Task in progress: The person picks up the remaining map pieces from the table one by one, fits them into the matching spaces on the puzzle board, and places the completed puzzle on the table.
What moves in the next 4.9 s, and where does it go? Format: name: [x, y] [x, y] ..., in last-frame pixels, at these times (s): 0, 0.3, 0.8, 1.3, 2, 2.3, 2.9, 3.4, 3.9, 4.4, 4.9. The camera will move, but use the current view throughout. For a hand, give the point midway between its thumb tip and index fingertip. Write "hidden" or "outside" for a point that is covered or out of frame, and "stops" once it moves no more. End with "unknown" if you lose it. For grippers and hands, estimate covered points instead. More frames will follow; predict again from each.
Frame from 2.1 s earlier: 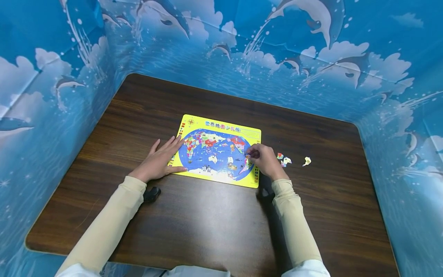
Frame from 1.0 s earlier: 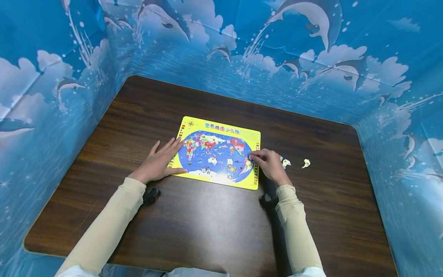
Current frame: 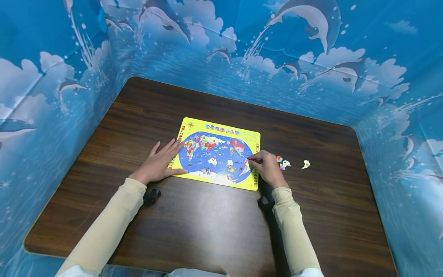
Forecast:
pale yellow tapered map piece: [306, 164] [306, 164] [306, 164] [306, 164] [306, 164] [304, 164] [302, 159] [260, 160] [251, 165] stops
right hand: [243, 161] [243, 161] [243, 161] [290, 154] [302, 164] [301, 165] [297, 161] [258, 159] [248, 164] stops

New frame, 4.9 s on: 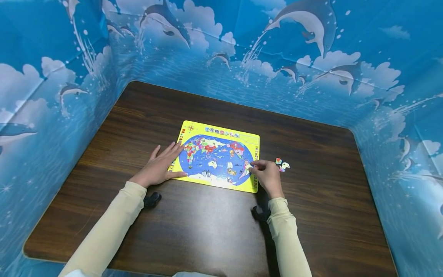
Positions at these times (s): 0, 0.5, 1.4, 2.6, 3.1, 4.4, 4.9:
pale Australia map piece: [286, 165] [285, 165] [288, 165] [215, 163] stops
right hand: [246, 167] [278, 161] [282, 165] [212, 161] [210, 162] [261, 155] [275, 160]

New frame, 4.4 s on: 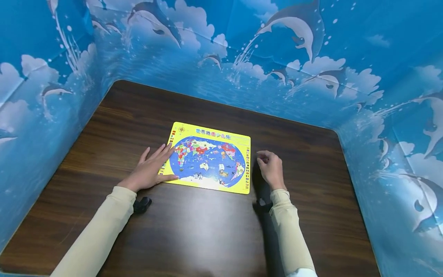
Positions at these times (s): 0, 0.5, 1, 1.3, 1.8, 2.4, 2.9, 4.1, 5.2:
red and green map piece: hidden [269, 162] [268, 162] [268, 161] [269, 161] [258, 150] [227, 146] [182, 156] [182, 156]
right hand: [252, 156] [265, 161] [265, 163] [264, 162] [264, 162] [253, 151] [224, 145] [178, 155] [192, 151]

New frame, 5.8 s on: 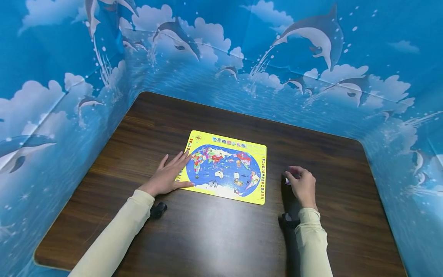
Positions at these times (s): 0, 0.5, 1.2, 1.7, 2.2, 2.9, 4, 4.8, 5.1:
small purple and pink map piece: [288, 182] [289, 182] [289, 181] [288, 179] [282, 178] [266, 172] [238, 166] [214, 166] [205, 166]
right hand: [282, 170] [283, 180] [285, 181] [285, 176] [279, 177] [264, 171] [235, 166] [211, 166] [202, 164]

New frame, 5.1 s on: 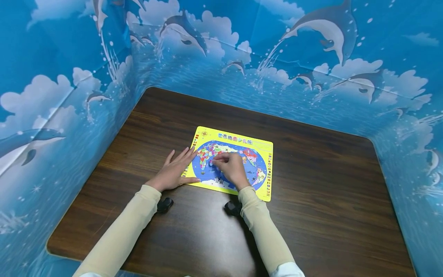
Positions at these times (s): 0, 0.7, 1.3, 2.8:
small purple and pink map piece: [211, 162] [203, 163] stops
right hand: [208, 161] [199, 163] [198, 163] [199, 167]

